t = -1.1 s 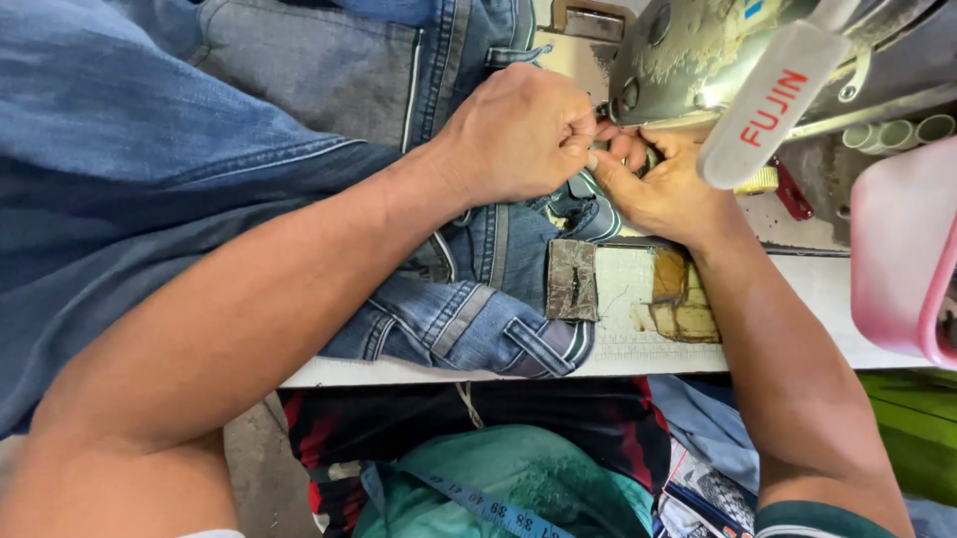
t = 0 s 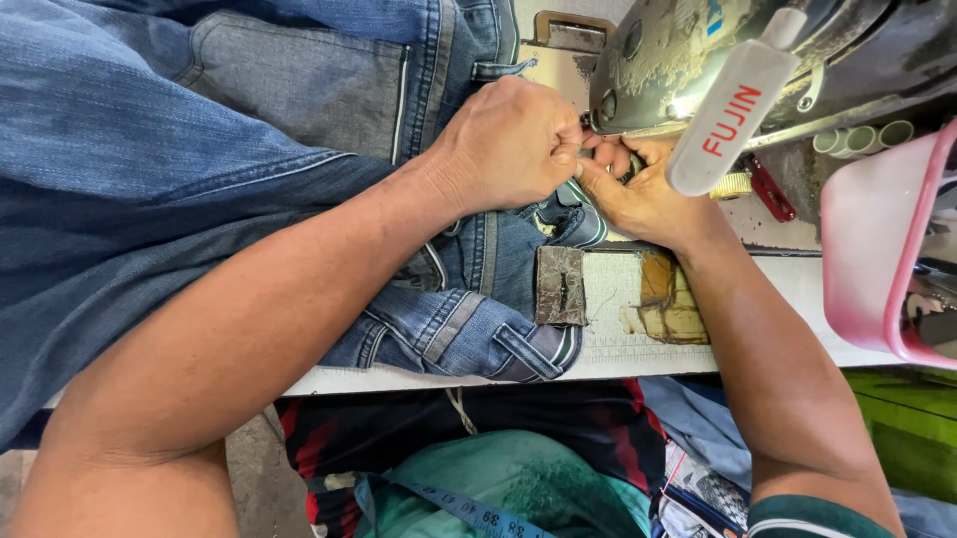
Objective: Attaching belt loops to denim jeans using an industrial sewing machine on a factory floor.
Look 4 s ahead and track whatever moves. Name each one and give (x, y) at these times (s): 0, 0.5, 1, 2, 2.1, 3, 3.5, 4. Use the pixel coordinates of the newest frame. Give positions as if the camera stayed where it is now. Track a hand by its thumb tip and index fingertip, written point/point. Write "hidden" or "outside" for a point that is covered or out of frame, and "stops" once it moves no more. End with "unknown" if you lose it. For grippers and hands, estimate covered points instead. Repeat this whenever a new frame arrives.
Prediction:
right hand: (572, 166)/(597, 181) (571, 164)/(613, 187) (575, 171)/(600, 175) (578, 174)/(594, 175) (576, 172)/(595, 176) (576, 175)/(594, 174) (576, 172)/(598, 181) (615, 151)/(624, 164)

